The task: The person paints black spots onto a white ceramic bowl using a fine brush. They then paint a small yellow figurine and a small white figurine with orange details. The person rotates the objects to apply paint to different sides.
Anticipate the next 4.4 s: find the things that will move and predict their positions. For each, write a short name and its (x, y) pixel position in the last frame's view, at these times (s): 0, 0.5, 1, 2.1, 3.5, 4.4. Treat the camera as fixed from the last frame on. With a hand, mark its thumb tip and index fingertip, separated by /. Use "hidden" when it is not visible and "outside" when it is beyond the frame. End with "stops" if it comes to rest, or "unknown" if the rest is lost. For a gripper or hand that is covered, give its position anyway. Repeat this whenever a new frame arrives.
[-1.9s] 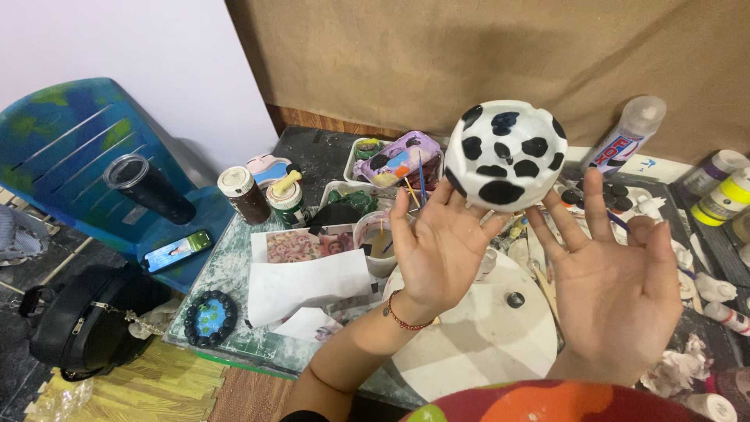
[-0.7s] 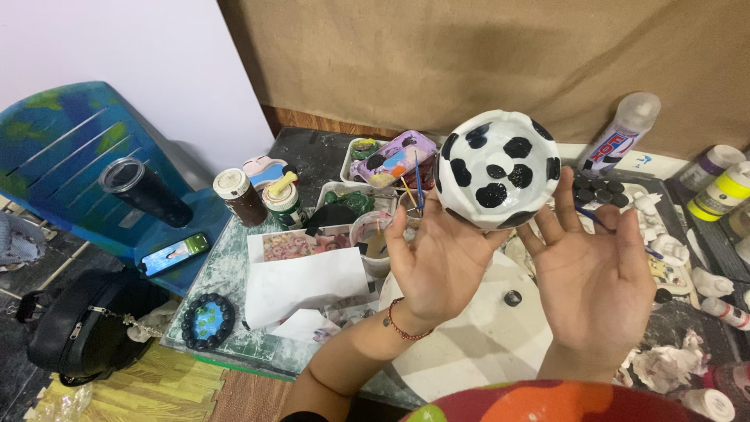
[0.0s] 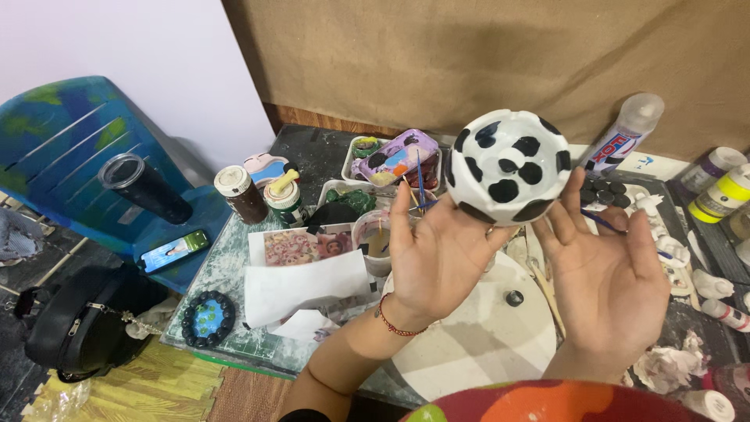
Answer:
white ceramic bowl with black spots: (507, 166) (509, 165) (479, 209) (465, 335) (433, 295) (416, 283)
blue paintbrush with orange bristles: (599, 220) (658, 246) (725, 275) (545, 248) (509, 226) (495, 231)
small clear bottle with black cap: (511, 301) (511, 301) (511, 301) (486, 277) (468, 271) (468, 266)
left hand: (400, 179)/(490, 158) (404, 180)/(494, 158) (389, 211)/(465, 201) (412, 312)/(461, 318) (376, 283)/(426, 279) (357, 277)/(408, 268)
right hand: (648, 214)/(622, 219) (698, 233)/(651, 226) outside/(745, 333) (500, 265)/(529, 271) (479, 260)/(491, 245) (465, 268)/(490, 248)

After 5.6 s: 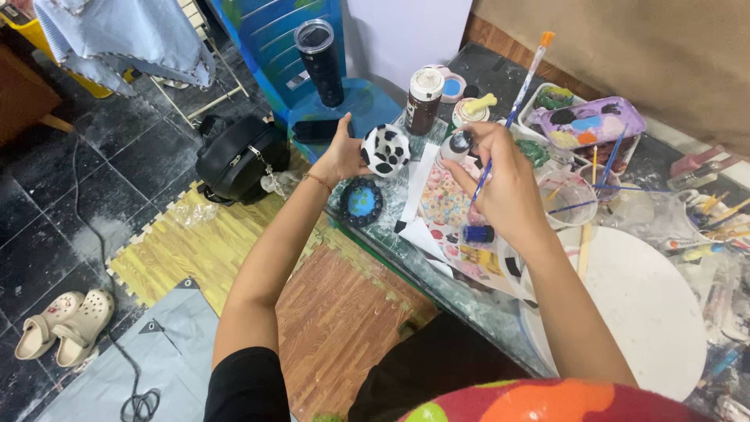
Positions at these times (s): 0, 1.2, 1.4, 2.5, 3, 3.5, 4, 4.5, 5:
blue paintbrush with orange bristles: (511, 120) (413, 103) (438, 98) outside outside outside outside outside outside
small clear bottle with black cap: (457, 145) (382, 135) (399, 141) (659, 354) (693, 376) (712, 379) (705, 370) outside outside
left hand: (348, 113)/(383, 140) (337, 122)/(362, 149) (332, 115)/(325, 110) (651, 358)/(671, 349) (689, 399)/(706, 366) (712, 405)/(735, 370) (702, 394)/(712, 360) outside (743, 404)/(729, 390)
right hand: (444, 166)/(472, 130) (374, 148)/(388, 116) (392, 156)/(403, 124) (688, 374)/(728, 390) (727, 373)/outside (745, 363)/outside (749, 364)/outside outside outside

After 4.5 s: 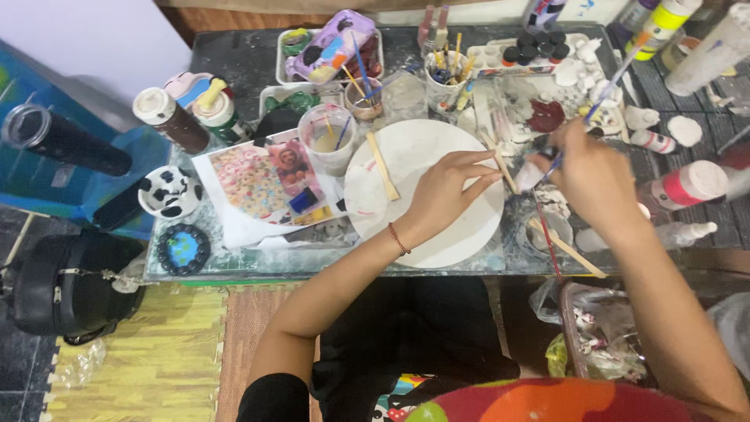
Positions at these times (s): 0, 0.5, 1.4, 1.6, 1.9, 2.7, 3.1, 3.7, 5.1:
blue paintbrush with orange bristles: (592, 111) (558, 133) (563, 133) (557, 132) (567, 134) (341, 144) (349, 148) (419, 155) (534, 204)
small clear bottle with black cap: (534, 171) (517, 179) (526, 181) (520, 181) (524, 179) stops
yellow bone-shaped figurine: (210, 93) (210, 93) (210, 93) (210, 93) (210, 93) (213, 89) (215, 87) (293, 82) (454, 180)
left hand: (496, 180)/(500, 173) (486, 186)/(478, 182) (470, 183)/(474, 181) (473, 184)/(476, 183) (478, 186)/(473, 183) (216, 93)/(205, 76) (211, 96)/(202, 81) (263, 101)/(277, 66) (436, 195)/(449, 158)
right hand: (529, 160)/(565, 140) (513, 172)/(537, 154) (529, 177)/(548, 158) (531, 178)/(540, 159) (530, 172)/(548, 152) (321, 133)/(318, 130) (338, 147)/(334, 142) (413, 165)/(391, 155) (515, 185)/(495, 180)

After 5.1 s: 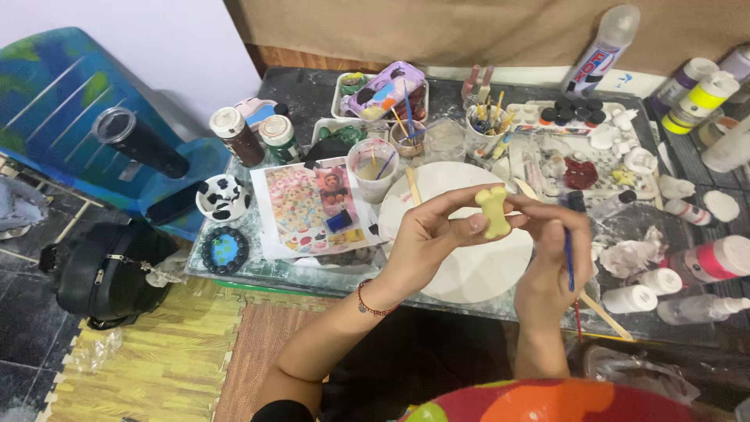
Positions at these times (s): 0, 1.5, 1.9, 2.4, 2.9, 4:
blue paintbrush with orange bristles: (568, 240) (674, 234) (652, 248) (654, 288) (674, 318) (670, 332)
yellow bone-shaped figurine: (493, 212) (523, 203) (520, 214) (527, 218) (542, 254) (526, 253)
left hand: (478, 221)/(493, 191) (510, 202)/(517, 190) (509, 213)/(520, 206) (508, 221)/(527, 208) (514, 253)/(541, 237) (501, 254)/(524, 237)
right hand: (552, 221)/(533, 216) (684, 220)/(653, 210) (648, 220)/(619, 212) (674, 291)/(643, 287) (683, 324)/(677, 310) (689, 314)/(685, 309)

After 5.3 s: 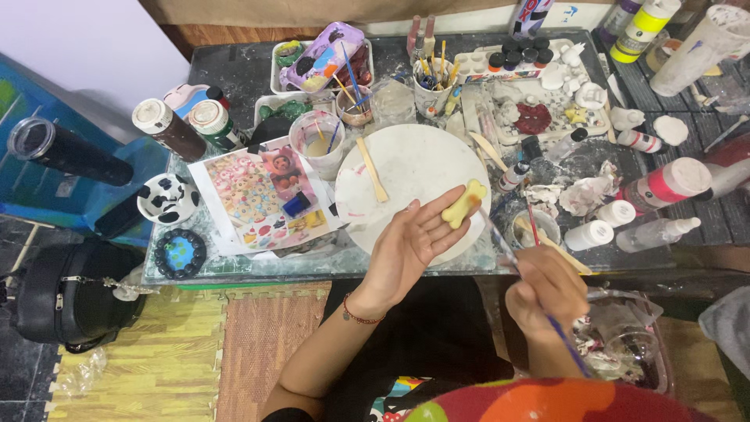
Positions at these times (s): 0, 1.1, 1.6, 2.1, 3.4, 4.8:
blue paintbrush with orange bristles: (530, 287) (531, 296) (496, 306) (582, 253) (520, 290) (540, 219)
yellow bone-shaped figurine: (464, 203) (464, 208) (460, 207) (470, 223) (454, 207) (464, 230)
left hand: (416, 200)/(462, 192) (435, 218)/(462, 193) (431, 214)/(462, 195) (436, 222)/(474, 211) (423, 214)/(456, 195) (431, 233)/(460, 216)
right hand: (516, 282)/(520, 267) (528, 295)/(515, 278) (500, 324)/(505, 305) (594, 248)/(584, 247) (517, 308)/(516, 286) (462, 273)/(524, 236)

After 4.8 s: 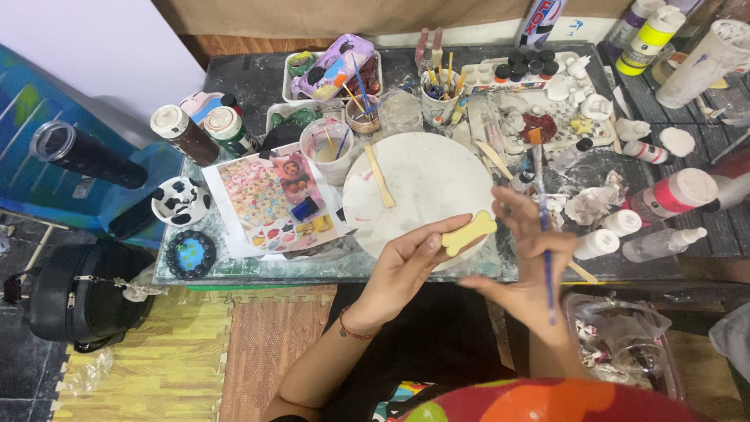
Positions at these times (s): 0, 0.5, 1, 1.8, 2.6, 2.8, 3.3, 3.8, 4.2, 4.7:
blue paintbrush with orange bristles: (544, 223) (535, 230) (531, 220) (546, 236) (540, 298) (568, 318) (555, 308) (561, 313) (581, 251) (559, 274)
yellow bone-shaped figurine: (469, 233) (472, 234) (491, 243) (471, 261) (457, 238) (455, 236) (456, 238) (455, 233) (464, 244) (465, 251)
left hand: (437, 235)/(465, 219) (447, 249)/(461, 217) (469, 287)/(444, 204) (473, 302)/(473, 234) (465, 257)/(449, 210) (464, 256)/(450, 209) (461, 257)/(453, 210) (463, 253)/(454, 206) (469, 270)/(463, 216) (469, 278)/(466, 224)
right hand: (467, 274)/(528, 239) (450, 259)/(513, 246) (488, 275)/(529, 239) (525, 292)/(536, 253) (549, 312)/(532, 293) (567, 322)/(544, 293) (558, 314)/(535, 286) (566, 322)/(534, 290) (614, 234)/(568, 251) (614, 300)/(565, 269)

